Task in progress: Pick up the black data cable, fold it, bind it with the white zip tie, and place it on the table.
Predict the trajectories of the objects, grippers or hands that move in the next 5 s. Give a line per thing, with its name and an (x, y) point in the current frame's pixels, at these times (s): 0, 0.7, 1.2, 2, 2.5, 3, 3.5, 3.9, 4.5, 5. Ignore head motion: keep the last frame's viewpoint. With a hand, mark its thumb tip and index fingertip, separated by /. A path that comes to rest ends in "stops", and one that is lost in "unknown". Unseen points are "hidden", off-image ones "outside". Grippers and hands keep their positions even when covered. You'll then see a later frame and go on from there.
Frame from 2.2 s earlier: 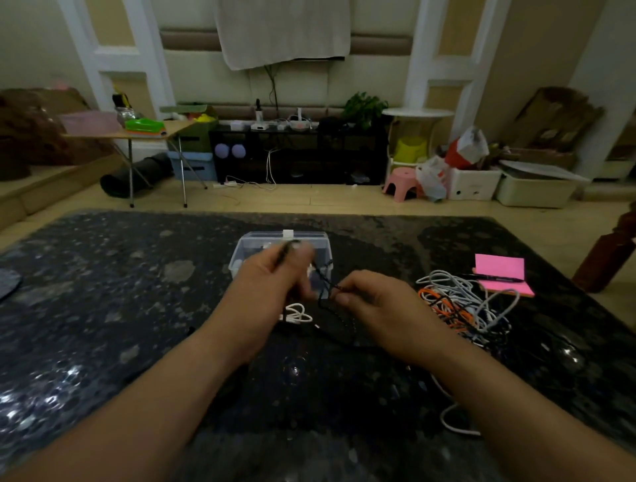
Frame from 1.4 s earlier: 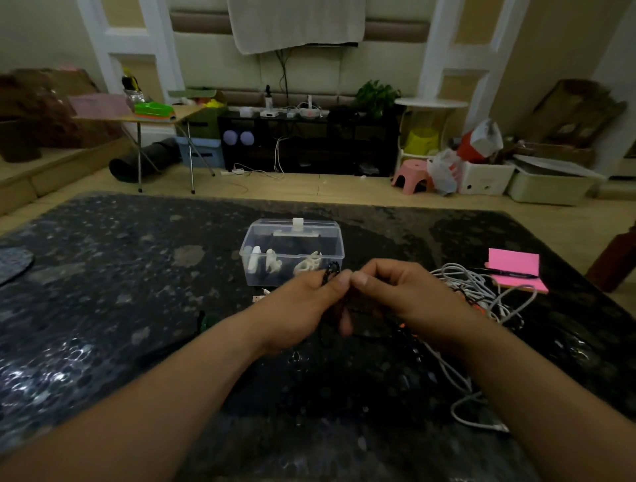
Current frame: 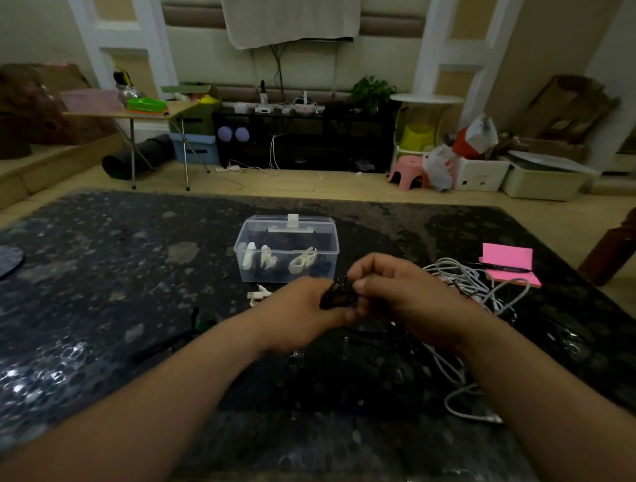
black braided data cable: (338, 295) (283, 249) (324, 288) (258, 249) (180, 245) (169, 242) (198, 252) (213, 269) (226, 288) (248, 277)
white tie: hidden hidden hidden hidden (213, 335) (224, 342) (225, 340) (232, 329) (235, 298) (256, 295)
left hand: (357, 316)/(350, 319) (303, 240)/(306, 252) (349, 303)/(351, 296) (260, 265)/(263, 277) (174, 245)/(191, 267) (159, 243)/(179, 267) (197, 251)/(203, 281) (226, 288)/(213, 289) (230, 312)/(228, 315) (256, 295)/(252, 301)
right hand: (357, 288)/(350, 284) (326, 320)/(330, 346) (346, 265)/(328, 281) (286, 247)/(288, 255) (216, 333)/(214, 331) (225, 344)/(224, 335) (227, 339)/(231, 337) (235, 327)/(234, 329) (232, 309)/(229, 313) (259, 304)/(255, 309)

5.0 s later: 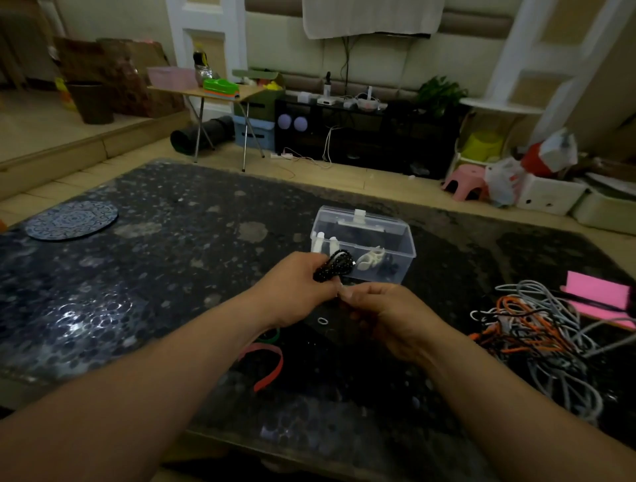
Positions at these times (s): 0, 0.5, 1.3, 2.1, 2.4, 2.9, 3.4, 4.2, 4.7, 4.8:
black braided data cable: (333, 266) (354, 260) (388, 298) (367, 308) (364, 305) (351, 300) (355, 309) (355, 309) (355, 309) hidden
white tie: (339, 286) (373, 296) (393, 295) (367, 298) (360, 296) (352, 299) (356, 307) (356, 307) hidden hidden
left hand: (338, 286)/(334, 291) (363, 286)/(364, 286) (391, 296)/(389, 319) (376, 317)/(374, 303) (367, 305)/(365, 295) (346, 308)/(342, 296) (341, 283)/(343, 276) (297, 327)/(297, 331) (339, 307)/(346, 312) (371, 304)/(377, 309)
right hand: (341, 295)/(335, 299) (380, 308)/(358, 296) (394, 304)/(380, 282) (372, 302)/(361, 312) (370, 292)/(369, 301) (365, 298)/(374, 304) (417, 283)/(417, 286) (437, 303)/(439, 309) (525, 288)/(512, 288) (546, 288)/(528, 285)

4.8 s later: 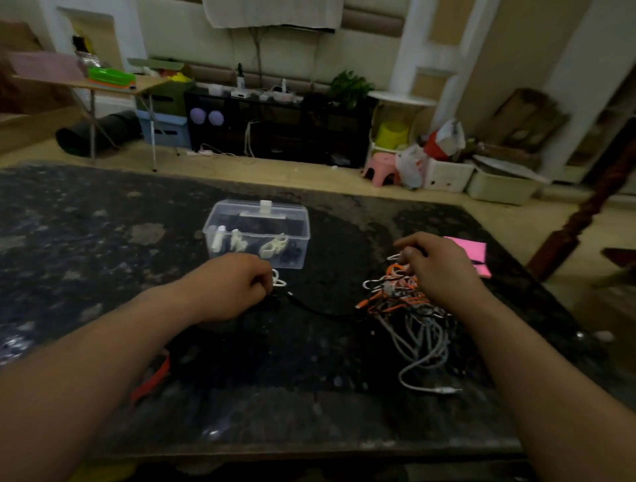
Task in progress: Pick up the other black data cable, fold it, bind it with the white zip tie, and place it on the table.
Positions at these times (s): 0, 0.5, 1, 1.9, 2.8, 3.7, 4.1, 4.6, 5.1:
black braided data cable: hidden (430, 277) (407, 194) (305, 246) (337, 258) (285, 256) (311, 279) (311, 257) (257, 256)
left hand: (261, 288)/(268, 292) (312, 267)/(322, 274) (338, 240)/(335, 222) (303, 242)/(310, 260) (324, 231)/(331, 271) (294, 246)/(308, 255) (321, 289)/(316, 301) (323, 272)/(322, 279) (258, 212)/(269, 231)
right hand: (408, 251)/(394, 251) (426, 266)/(428, 265) (459, 159)/(442, 176) (342, 259)/(340, 212) (367, 247)/(355, 250) (322, 280)/(313, 275) (319, 273)/(322, 277) (317, 269)/(307, 277) (295, 301)/(301, 303)

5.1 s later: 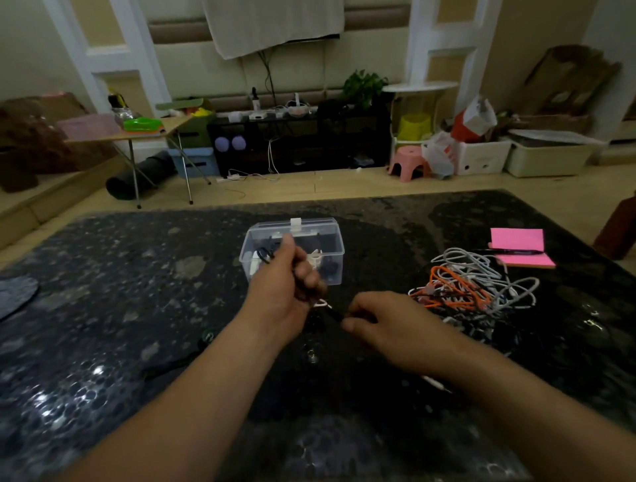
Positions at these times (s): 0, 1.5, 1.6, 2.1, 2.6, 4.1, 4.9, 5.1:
black braided data cable: (296, 281) (342, 276) (332, 287) (329, 268) (318, 279) (340, 283) (314, 268) (284, 265)
left hand: (292, 236)/(305, 254) (352, 265)/(363, 281) (335, 263)/(344, 268) (349, 271)/(348, 283) (326, 252)/(348, 271) (356, 263)/(372, 287) (335, 257)/(348, 262) (297, 247)/(311, 250)
right hand: (341, 323)/(348, 324) (357, 298)/(364, 313) (360, 298)/(383, 321) (406, 239)/(398, 265) (358, 327)/(358, 315) (369, 248)/(375, 271) (329, 315)/(334, 249) (336, 296)/(333, 298)

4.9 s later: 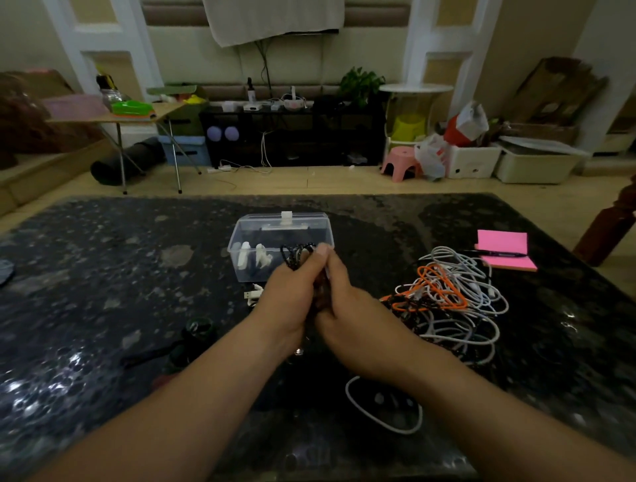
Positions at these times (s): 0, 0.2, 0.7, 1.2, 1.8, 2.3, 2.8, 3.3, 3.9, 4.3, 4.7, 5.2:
black braided data cable: (303, 260) (273, 256) (329, 268) (336, 289) (268, 285) (181, 235) (182, 238) (254, 268) (300, 270) (301, 261) (306, 261) (304, 254)
white tie: (239, 335) (239, 335) (239, 335) (239, 335) (239, 335) (239, 335) (234, 335) (271, 280) (314, 287) (318, 278) (325, 278) (326, 279)
left hand: (326, 250)/(338, 255) (287, 238)/(302, 242) (361, 268)/(347, 288) (344, 312)/(352, 302) (272, 291)/(270, 310) (181, 244)/(186, 270) (184, 247)/(188, 274) (263, 282)/(265, 295) (310, 285)/(314, 295) (315, 276)/(311, 290) (319, 276)/(319, 287) (319, 273)/(319, 279)
right hand: (316, 307)/(324, 242) (325, 289)/(322, 291) (342, 275)/(321, 291) (321, 271)/(335, 284) (265, 266)/(267, 277) (243, 330)/(242, 327) (232, 333)/(240, 329) (272, 279)/(268, 298) (316, 290)/(311, 295) (322, 280)/(305, 293) (330, 275)/(317, 284) (340, 292)/(318, 284)

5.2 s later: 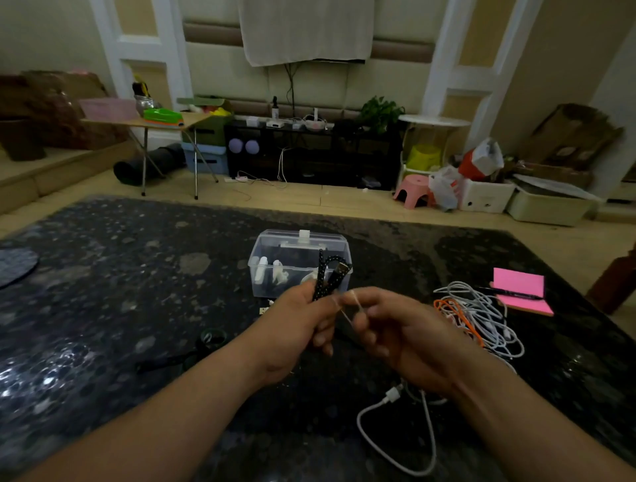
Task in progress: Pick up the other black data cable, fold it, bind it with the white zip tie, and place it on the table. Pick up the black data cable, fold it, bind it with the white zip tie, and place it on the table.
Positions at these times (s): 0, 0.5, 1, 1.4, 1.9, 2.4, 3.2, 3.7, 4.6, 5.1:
black braided data cable: (329, 278) (319, 273) (345, 294) (342, 314) (349, 337) (357, 320) (320, 321) (277, 352) (294, 345) (304, 342)
white tie: (350, 306) (368, 302) (372, 296) (364, 295) (345, 330) (345, 323) hidden hidden hidden hidden
black data cable: hidden hidden hidden hidden hidden hidden hidden hidden (427, 341) (454, 300)
left hand: (343, 299)/(342, 305) (325, 275)/(326, 302) (351, 299)/(344, 334) (343, 286)/(345, 345) (354, 324)/(338, 357) (342, 318)/(346, 317) (318, 314)/(314, 326) (274, 285)/(269, 295) (376, 319)/(374, 322) (443, 332)/(436, 324)
right hand: (364, 321)/(342, 310) (361, 301)/(352, 293) (363, 302)/(345, 285) (358, 305)/(340, 283) (345, 346)/(333, 322) (344, 328)/(347, 311) (320, 328)/(324, 321) (286, 348)/(293, 339) (429, 295)/(431, 305) (464, 272)/(454, 298)

